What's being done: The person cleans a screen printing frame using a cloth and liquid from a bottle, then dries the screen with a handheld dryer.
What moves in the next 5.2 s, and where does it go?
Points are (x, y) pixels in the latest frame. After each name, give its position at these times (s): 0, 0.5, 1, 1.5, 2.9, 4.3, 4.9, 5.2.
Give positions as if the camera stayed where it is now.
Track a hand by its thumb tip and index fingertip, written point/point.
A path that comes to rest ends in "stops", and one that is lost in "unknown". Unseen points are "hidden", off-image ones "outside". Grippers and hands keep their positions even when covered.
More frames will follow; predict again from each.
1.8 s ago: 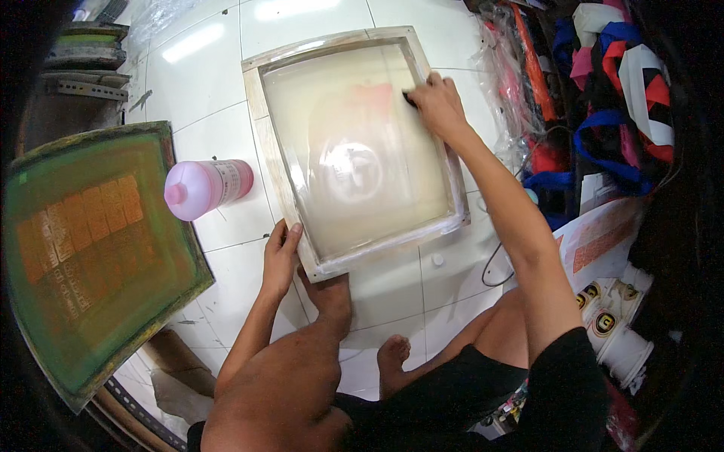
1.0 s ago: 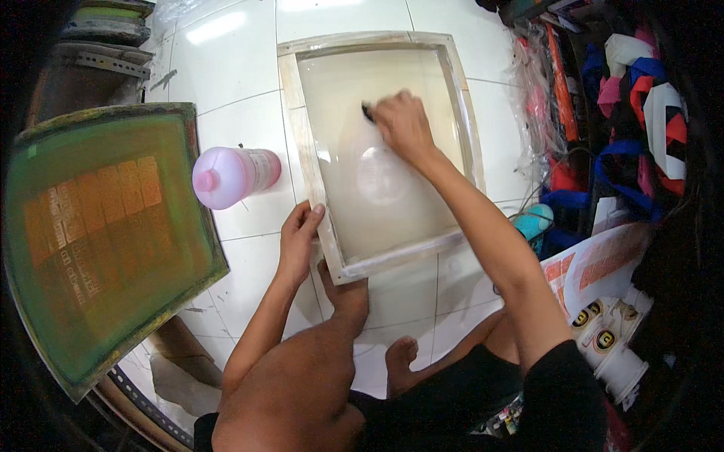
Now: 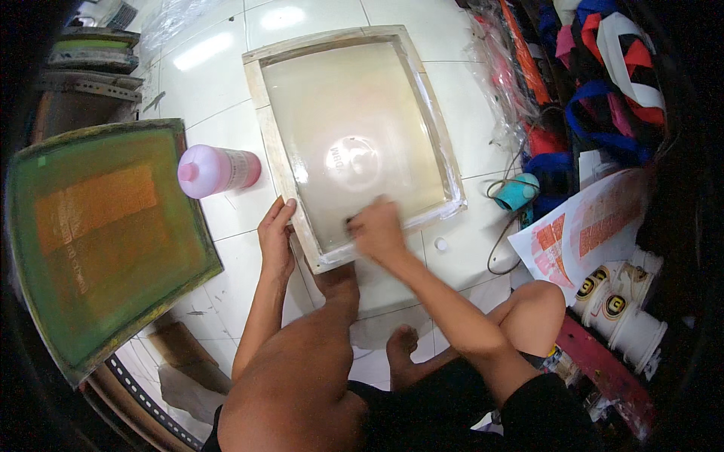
wooden screen printing frame with pale mesh: (355, 147) (348, 144) (354, 150) (355, 158) (351, 159) stops
small black cloth: (352, 225) (429, 181) (355, 150) (277, 120) (377, 90) (357, 164) (339, 209) (421, 200)
left hand: (293, 201)/(295, 194) (289, 202)/(291, 197) (305, 197)/(304, 194) (316, 215)/(307, 205) (288, 196)/(294, 193) (291, 199)/(294, 194) (297, 201)/(289, 182) (306, 208)/(285, 179)
right hand: (359, 228)/(356, 226) (430, 182)/(429, 184) (363, 157)/(360, 157) (290, 129)/(287, 130) (384, 92)/(383, 95) (365, 170)/(364, 169) (348, 217)/(353, 218) (421, 206)/(421, 205)

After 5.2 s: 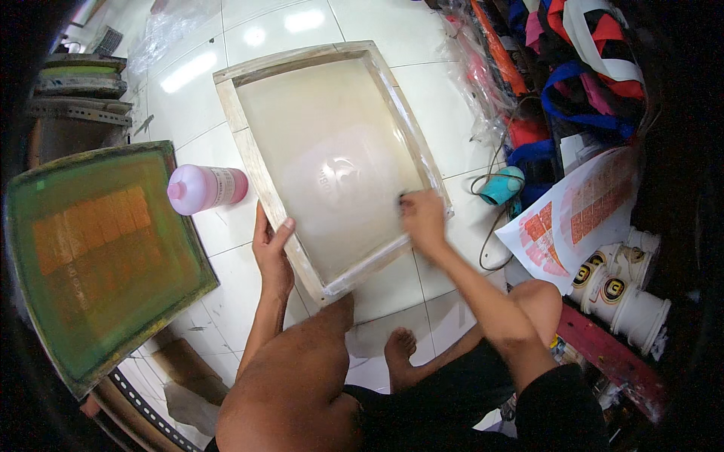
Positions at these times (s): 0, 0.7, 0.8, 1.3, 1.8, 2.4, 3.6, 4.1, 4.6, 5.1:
wooden screen printing frame with pale mesh: (331, 169) (328, 164) (324, 165) (326, 164) (330, 147) (362, 113) (364, 169) stops
small black cloth: (404, 201) (361, 102) (383, 127) (376, 87) (367, 186) (511, 123) (287, 187) (275, 175) (397, 167) (347, 244)
left hand: (289, 218)/(269, 192) (295, 220)/(270, 183) (288, 220)/(263, 186) (286, 219)/(261, 185) (286, 177)/(271, 158) (389, 189)/(402, 155) (275, 243)/(285, 243) (272, 239)/(291, 239) stops
right hand: (405, 206)/(405, 206) (363, 110)/(362, 111) (388, 130)/(386, 132) (381, 91)/(379, 91) (369, 192)/(369, 184) (518, 136)/(520, 122) (359, 118)/(360, 117) (290, 171)/(290, 170) (375, 187)/(376, 189) (357, 253)/(355, 250)

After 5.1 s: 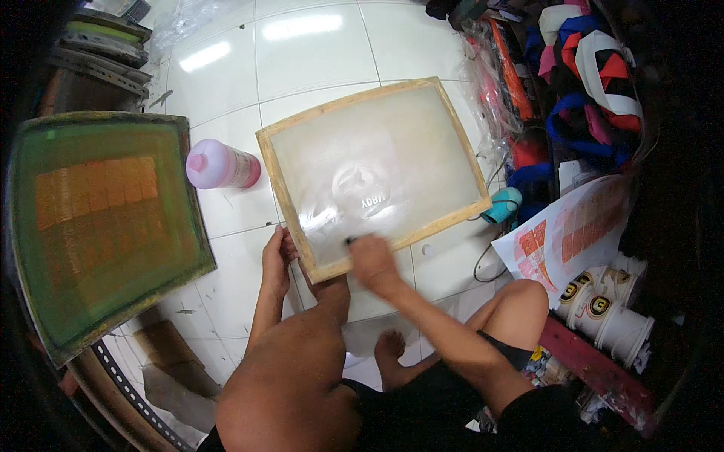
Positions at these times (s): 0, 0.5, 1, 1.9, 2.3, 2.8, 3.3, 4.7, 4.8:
small black cloth: (351, 242) (297, 197) (473, 175) hidden hidden hidden hidden hidden hidden
plastic bottle of pink liquid: (223, 166) (223, 166) (223, 164) (543, 111) (527, 222) (485, 257) (492, 260) (488, 254) (501, 266)
small white bottle cap: (428, 250) (428, 250) (428, 250) (428, 250) (428, 250) (515, 254) hidden hidden hidden
left hand: (277, 229)/(295, 230) (243, 194)/(212, 188) (236, 168)/(199, 160) (515, 114)/(511, 55) (485, 248)/(488, 193) (458, 280)/(469, 233) (472, 277)/(488, 241) (465, 272)/(476, 239) (467, 273)/(479, 240)
right hand: (359, 252)/(358, 249) (316, 197)/(311, 194) (480, 178)/(480, 172) (540, 361)/(545, 356) (445, 302)/(452, 283) (501, 266)/(508, 248) (499, 279)/(501, 273) (484, 258)/(494, 257) (487, 266)/(495, 263)

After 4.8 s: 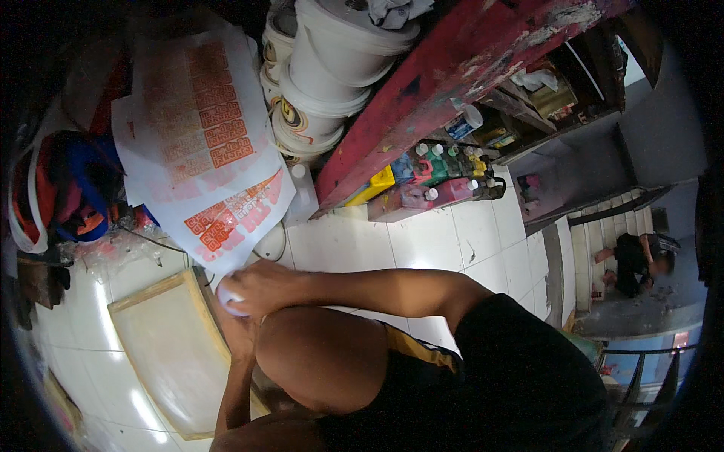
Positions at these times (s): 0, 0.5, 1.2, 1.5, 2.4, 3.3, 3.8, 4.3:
wooden screen printing frame with pale mesh: (176, 356) (176, 356) (176, 356) (176, 356) (176, 356) (176, 356) (192, 385) (199, 394)
plastic bottle of pink liquid: (231, 296) (428, 249) hidden hidden hidden hidden hidden hidden
teal hair dryer: (188, 252) (188, 252) (188, 252) (188, 252) (217, 258) (149, 376) (170, 381) (190, 405)
left hand: (257, 303)/(227, 283) (199, 401)/(198, 390) outside (275, 450)/(279, 444) (270, 445)/(273, 434) (260, 430)/(269, 414) (243, 451)/(240, 427) outside/(237, 434)
right hand: (237, 303)/(238, 283) (442, 243)/(450, 237) (304, 261)/(299, 253) (251, 230)/(245, 219) (262, 245)/(252, 220) (179, 351)/(169, 342) (205, 351)/(194, 343) (217, 369)/(207, 357)

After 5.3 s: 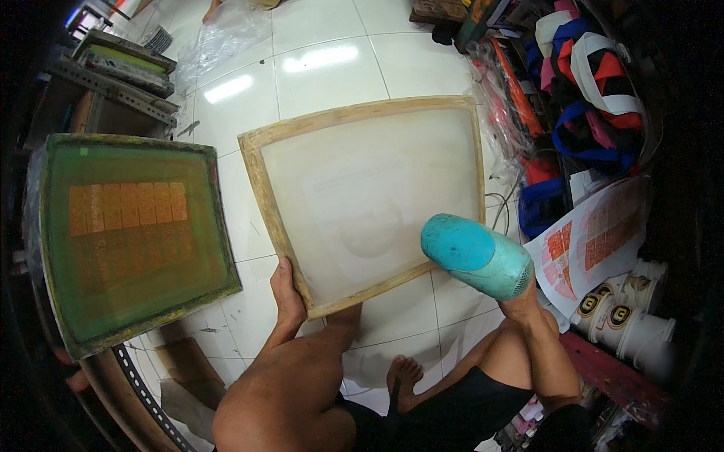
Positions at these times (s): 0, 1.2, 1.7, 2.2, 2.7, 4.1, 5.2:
wooden screen printing frame with pale mesh: (368, 201) (363, 189) (361, 190) (360, 189) stops
teal hair dryer: (477, 255) (513, 256) (511, 250) (506, 247) (506, 246) (501, 245) (499, 247)
left hand: (279, 258)/(304, 262) (256, 254)/(269, 240) (255, 253)/(270, 245) (256, 251)/(271, 244) (258, 253)/(271, 246) (259, 253)/(272, 246) (267, 245)/(272, 240)
right hand: (480, 277)/(482, 265) (510, 284)/(521, 263) (504, 280)/(509, 260) (504, 275)/(508, 255) (503, 277)/(505, 257) (496, 274)/(498, 256) (496, 278)/(497, 259)

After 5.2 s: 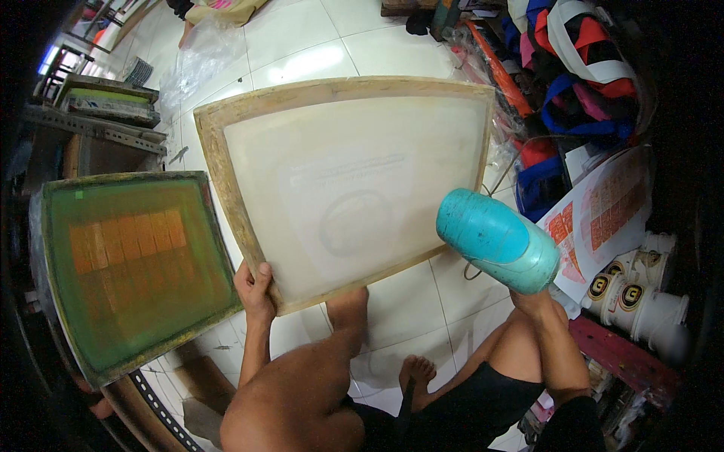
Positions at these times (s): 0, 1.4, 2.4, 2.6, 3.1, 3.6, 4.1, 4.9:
wooden screen printing frame with pale mesh: (351, 190) (376, 146) (374, 149) (367, 146) (367, 149) (374, 155) (375, 161) (373, 151)
teal hair dryer: (497, 240) (437, 253) (486, 207) (506, 208) (503, 195) (500, 207) (478, 203) (422, 206)
left hand: (260, 264)/(267, 257) (302, 117)/(250, 107) (229, 63)/(230, 61) (229, 64)/(222, 62) (232, 73)/(219, 62) (226, 90)/(209, 66) (226, 106)/(203, 65) (236, 106)/(205, 63)
right hand: (496, 272)/(495, 252) (437, 294)/(451, 258) (465, 249)/(484, 226) (475, 245)/(495, 218) (475, 228)/(489, 206) (468, 243)/(485, 215) (449, 243)/(465, 217) (415, 256)/(429, 237)

